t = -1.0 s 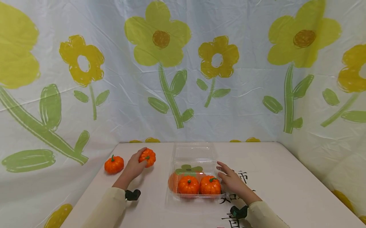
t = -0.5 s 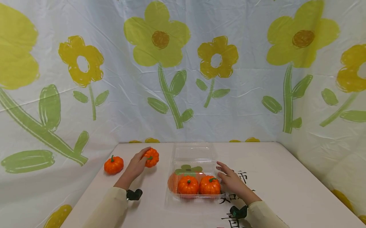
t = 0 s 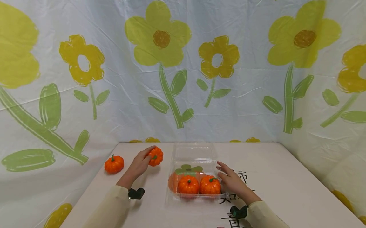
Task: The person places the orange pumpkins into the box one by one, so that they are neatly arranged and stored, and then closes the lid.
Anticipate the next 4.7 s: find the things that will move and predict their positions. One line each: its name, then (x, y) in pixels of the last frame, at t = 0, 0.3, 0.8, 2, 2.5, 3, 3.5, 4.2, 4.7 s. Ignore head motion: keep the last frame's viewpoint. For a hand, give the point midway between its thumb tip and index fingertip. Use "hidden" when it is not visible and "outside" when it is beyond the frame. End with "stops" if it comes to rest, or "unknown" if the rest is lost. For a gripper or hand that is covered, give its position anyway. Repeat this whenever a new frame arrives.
small orange pumpkin: (155, 156) (158, 156) (162, 156) (173, 156) (178, 158) (185, 159) (190, 161) (197, 163) (200, 164)
left hand: (153, 151) (156, 151) (160, 151) (173, 152) (179, 154) (186, 156) (192, 158) (199, 161) (202, 163)

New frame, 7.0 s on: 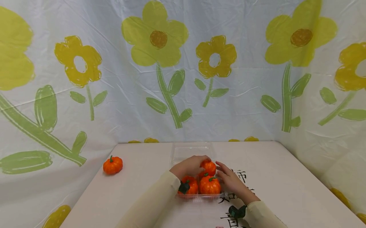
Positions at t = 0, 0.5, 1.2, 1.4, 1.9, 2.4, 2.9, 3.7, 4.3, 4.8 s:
left hand: (209, 167) (208, 166) (202, 162) (198, 161) (187, 159) (175, 157) (161, 154) (142, 153) (130, 154) (123, 155)

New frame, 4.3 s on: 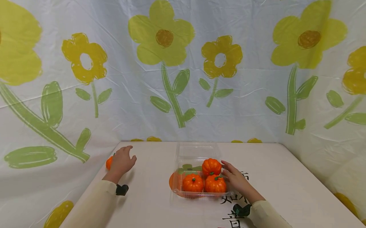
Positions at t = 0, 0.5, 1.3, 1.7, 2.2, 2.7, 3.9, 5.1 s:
small orange pumpkin: (112, 163) (112, 163) (112, 163) (112, 163) (117, 162) (117, 162) (118, 160) (127, 161)
left hand: (133, 152) (126, 153) (119, 155) (116, 157) (113, 160) (114, 161) (115, 161) (124, 161)

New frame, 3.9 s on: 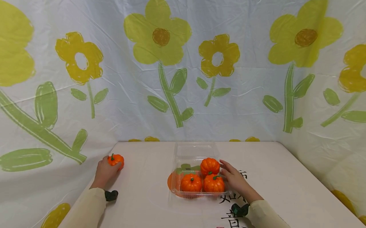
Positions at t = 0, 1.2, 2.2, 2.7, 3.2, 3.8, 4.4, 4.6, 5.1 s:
small orange pumpkin: (116, 161) (124, 162) (135, 162) (140, 163) (144, 162) (148, 161) (153, 161) (155, 160) (161, 160)
left hand: (112, 162) (122, 161) (135, 161) (140, 161) (144, 160) (150, 161) (154, 159) (154, 157) (160, 155)

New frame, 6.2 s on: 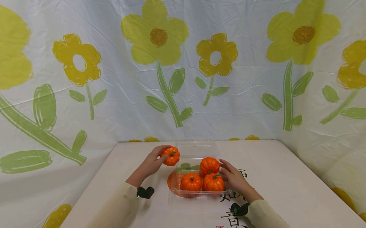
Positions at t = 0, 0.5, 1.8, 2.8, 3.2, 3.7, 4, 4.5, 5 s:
small orange pumpkin: (170, 156) (174, 155) (186, 162) (189, 164) stops
left hand: (170, 152) (175, 153) (188, 162) (190, 166) (190, 167) (191, 170) (191, 169) (190, 168) (188, 162)

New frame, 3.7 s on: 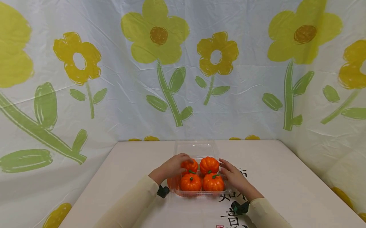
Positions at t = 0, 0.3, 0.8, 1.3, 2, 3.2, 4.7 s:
left hand: (191, 169) (191, 169) (190, 168) (189, 161) (181, 152) (174, 152) (176, 147)
right hand: (221, 164) (220, 164) (220, 164) (222, 161) (222, 154) stops

